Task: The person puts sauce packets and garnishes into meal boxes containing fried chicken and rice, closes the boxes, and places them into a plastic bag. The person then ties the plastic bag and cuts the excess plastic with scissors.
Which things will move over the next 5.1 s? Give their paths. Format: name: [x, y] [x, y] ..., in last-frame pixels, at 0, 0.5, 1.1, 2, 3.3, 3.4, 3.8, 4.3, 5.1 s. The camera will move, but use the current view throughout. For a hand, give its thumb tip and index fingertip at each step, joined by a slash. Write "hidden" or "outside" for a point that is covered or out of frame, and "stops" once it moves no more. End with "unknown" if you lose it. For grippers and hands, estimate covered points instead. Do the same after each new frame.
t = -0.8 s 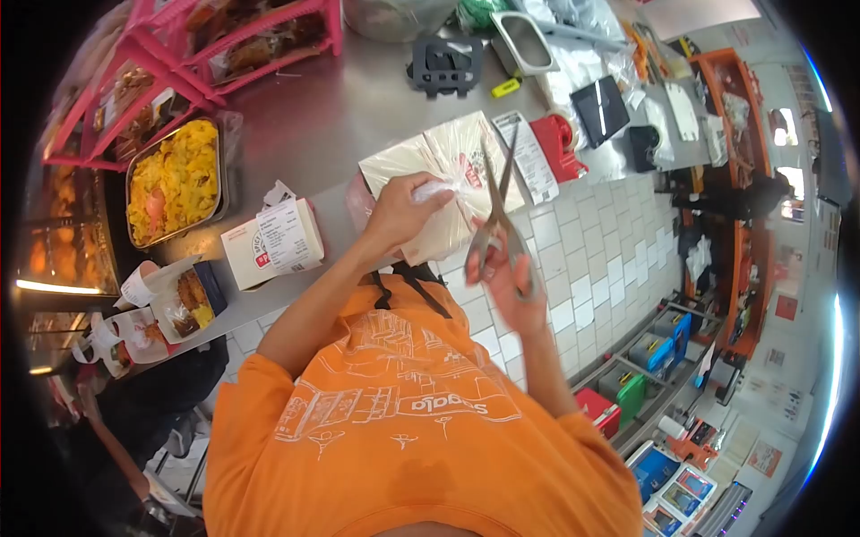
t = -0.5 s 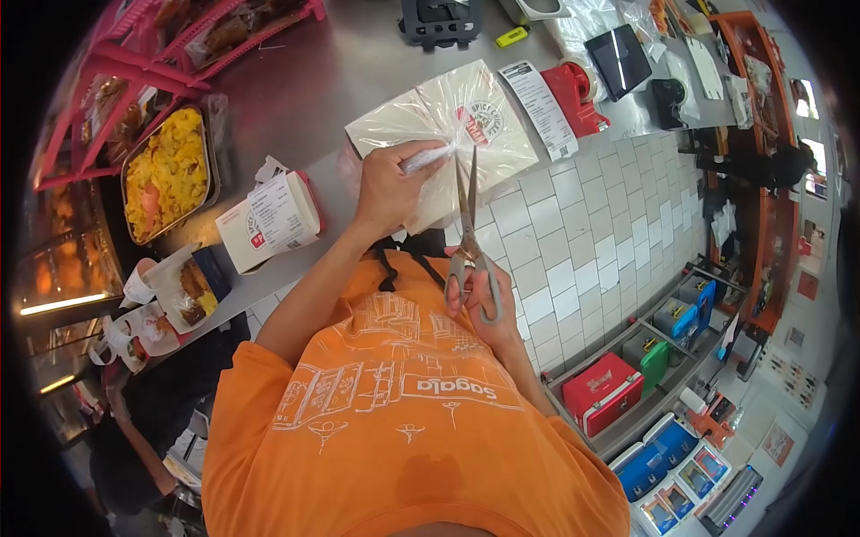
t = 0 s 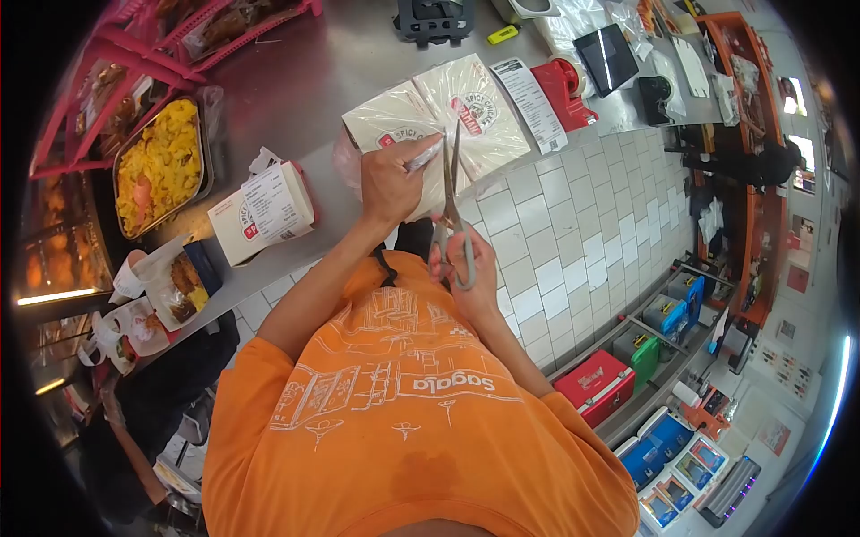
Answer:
metal scissors: [451, 215] [467, 210] [335, 43] [299, 85] stops
clear plastic bag of meal boxes: [434, 132] [431, 135] [413, 152] [488, 106] [465, 120] stops
red sauce packet: hidden hidden hidden hidden [665, 19] [663, 19] [677, 15] [684, 22] [675, 27]
left hand: [432, 158]/[440, 134] [429, 155]/[436, 132] [449, 145]/[448, 125] [422, 115]/[369, 77] [595, 219]/[579, 222] [597, 219]/[582, 221] [600, 219]/[589, 219] [608, 212]/[604, 213] [618, 227]/[615, 228]
right hand: [458, 230]/[433, 220] [444, 239]/[465, 224] [371, 82]/[364, 42] [553, 81]/[552, 80] [663, 22]/[666, 21] [662, 20]/[665, 20] [679, 16]/[678, 16] [684, 24]/[690, 20] [665, 40]/[664, 37]

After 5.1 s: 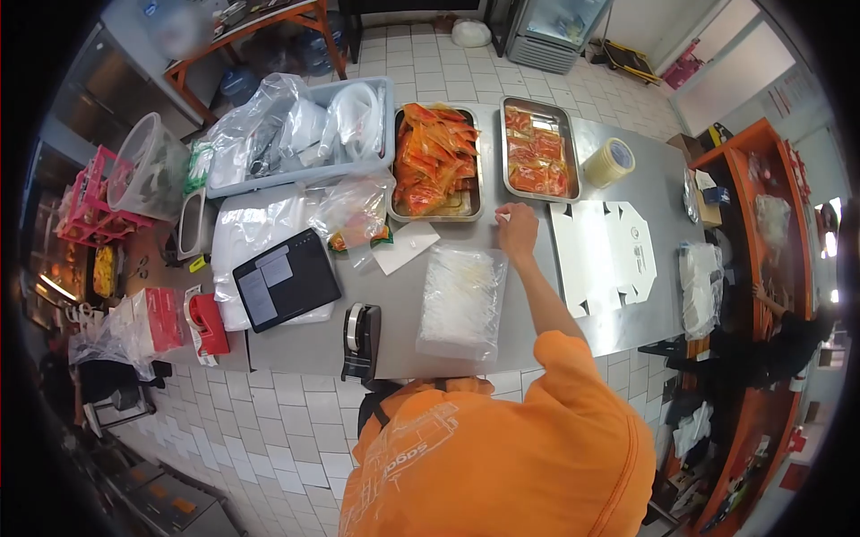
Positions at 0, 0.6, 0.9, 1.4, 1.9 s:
left hand: [356, 461]/[358, 460] [388, 423]/[389, 421] [512, 397]/[506, 387] [564, 339]/[563, 327] [624, 342]/[603, 346]
right hand: [498, 214]/[502, 209] [558, 458]/[568, 458] [578, 469]/[575, 479] [706, 378]/[698, 375] [710, 299]/[706, 303]

